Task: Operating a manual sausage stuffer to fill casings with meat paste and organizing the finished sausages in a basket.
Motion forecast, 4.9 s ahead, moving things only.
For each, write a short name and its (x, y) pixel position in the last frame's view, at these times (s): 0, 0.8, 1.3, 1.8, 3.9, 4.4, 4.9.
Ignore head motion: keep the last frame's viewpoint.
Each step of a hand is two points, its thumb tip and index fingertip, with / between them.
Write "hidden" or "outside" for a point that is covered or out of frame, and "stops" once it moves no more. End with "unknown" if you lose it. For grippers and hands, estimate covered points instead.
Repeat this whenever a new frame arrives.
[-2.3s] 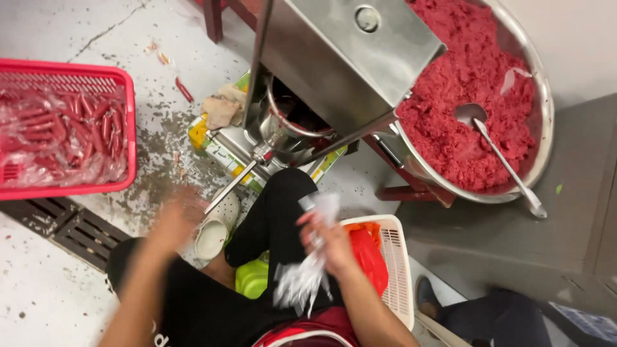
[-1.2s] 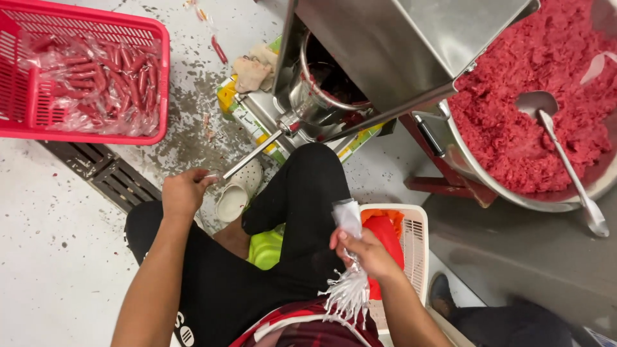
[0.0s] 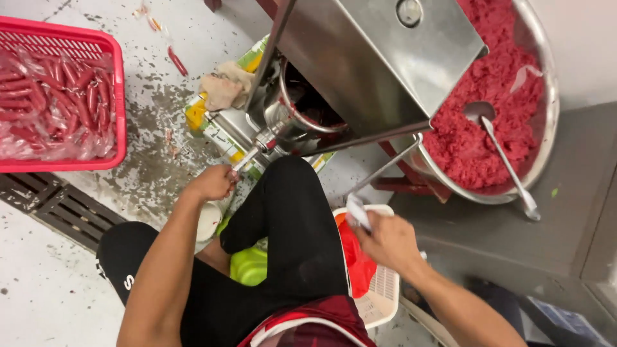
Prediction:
bundle of clear plastic casings with white tied ends: (362, 217) (404, 263) (417, 258) (365, 225) (485, 106) (376, 231) (411, 230)
single clear plastic sausage casing: (237, 169) (212, 201) (221, 184) (224, 189) hidden (250, 271) (275, 266)
metal crank with black grip: (378, 175) (395, 199) (405, 198) (380, 176) (448, 99) (384, 180) (371, 163)
steel piston rod: (409, 12) (402, 10) (428, 13) (406, 15) outside (425, 46) (420, 12)
left hand: (235, 178)/(233, 185) (227, 182)/(230, 194) (224, 186)/(225, 196) (223, 191)/(217, 201) unknown
right hand: (352, 226)/(370, 231) (394, 276)/(418, 293) (406, 283)/(432, 299) (358, 234)/(374, 239) (481, 119)/(499, 119) (357, 225)/(387, 240) (411, 208)/(418, 217)

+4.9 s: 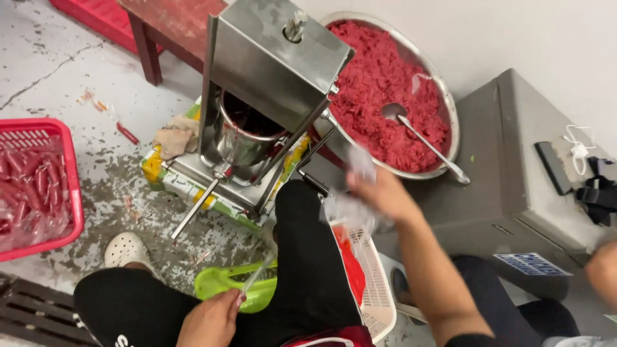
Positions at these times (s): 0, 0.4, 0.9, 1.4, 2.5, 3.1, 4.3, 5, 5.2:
bundle of clear plastic casings with white tied ends: (355, 198) (315, 292) (324, 273) (306, 254) (271, 246) (266, 221) (256, 212) (266, 214) (269, 218)
single clear plastic sausage casing: (255, 278) (274, 214) (239, 201) (242, 195) (248, 193) stops
left hand: (240, 301)/(240, 300) (263, 226)/(263, 215) (240, 198)/(237, 193) (254, 201)/(247, 192) (266, 247)/(260, 243) (258, 235)/(260, 224) (252, 212)/(248, 221) (261, 220)/(258, 222) (264, 219)/(249, 209)
right hand: (348, 180)/(357, 186) (306, 298)/(311, 313) (312, 254)/(317, 268) (296, 235)/(298, 247) (275, 226)/(265, 201) (276, 219)/(274, 218) (255, 203)/(261, 213) (267, 216)/(270, 218) (323, 176)/(315, 182)

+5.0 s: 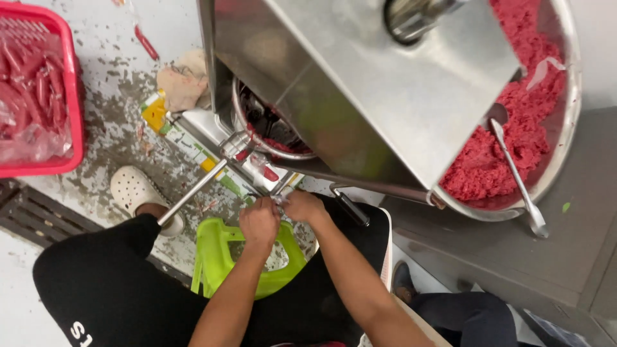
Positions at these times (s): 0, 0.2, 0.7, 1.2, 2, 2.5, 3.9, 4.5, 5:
bundle of clear plastic casings with white tied ends: (281, 200) (281, 214) stops
metal crank with black grip: (342, 196) (346, 196) (503, 161) (611, 225) (481, 159) (568, 168) outside outside outside
steel piston rod: (419, 14) (419, 14) (405, 10) (453, 32) (415, 9) (439, 1) outside outside (533, 1)
left hand: (273, 206)/(270, 206) (276, 211)/(262, 194) (194, 201)/(201, 179) (199, 199)/(201, 181) (196, 199)/(199, 182) (200, 196)/(203, 179) stops
right hand: (280, 204)/(285, 202) (361, 185)/(349, 183) (482, 116)/(494, 135) (519, 145)/(519, 140) (487, 138)/(472, 147) (550, 117)/(547, 136) (447, 176)/(427, 181) (431, 168)/(414, 155) (349, 337)/(366, 317)

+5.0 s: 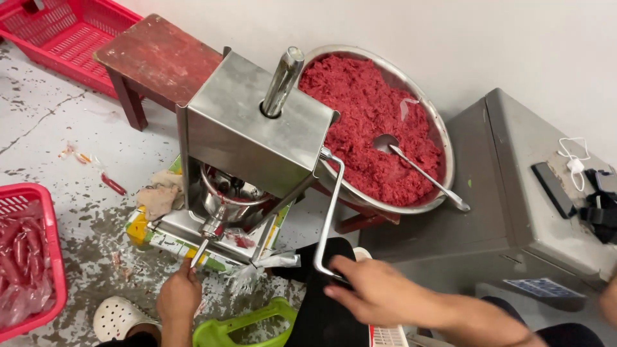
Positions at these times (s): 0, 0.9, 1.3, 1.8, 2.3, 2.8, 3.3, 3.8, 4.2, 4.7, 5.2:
metal crank with black grip: (329, 222) (383, 111) (316, 203) stops
steel piston rod: (281, 82) (289, 50) (297, 53) (305, 55) stops
small clump of red meat paste: hidden (230, 189) (230, 189) (230, 189) (234, 195) (240, 197) (223, 199) (224, 197) (225, 195) (227, 194) (242, 204)
left hand: (191, 271)/(189, 259) (190, 271)/(187, 259) (186, 271)/(183, 257) (254, 206)/(206, 167) (248, 199)/(225, 185) (246, 209)/(230, 193) (231, 205)/(230, 191) (242, 220)/(248, 199) (219, 215)/(216, 182) (229, 203)/(222, 191) (245, 212)/(239, 194)
right hand: (329, 292)/(337, 278) (411, 87)/(429, 92) (298, 245)/(313, 240) (301, 236)/(308, 225) stops

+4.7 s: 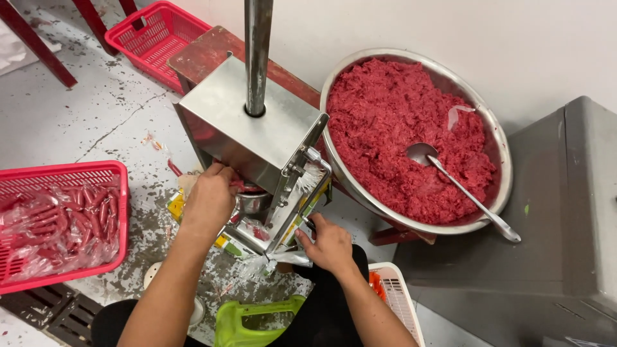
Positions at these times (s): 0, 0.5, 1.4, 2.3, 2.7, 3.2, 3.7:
metal crank with black grip: (311, 200) (312, 200) hidden (321, 186) stops
beige cloth rag: (188, 183) (188, 183) (188, 183) (188, 183) (202, 164) (151, 223) (141, 273)
small clump of red meat paste: (237, 184) (249, 195) (386, 117) hidden hidden hidden hidden
left hand: (237, 193)/(233, 181) (251, 203)/(248, 186) (402, 126)/(399, 112) unknown
right hand: (299, 233)/(309, 223) (299, 232)/(309, 224) (309, 223)/(317, 221) (304, 269)/(312, 252) (264, 279)/(267, 268) (151, 226)/(167, 205) (148, 252)/(156, 256)

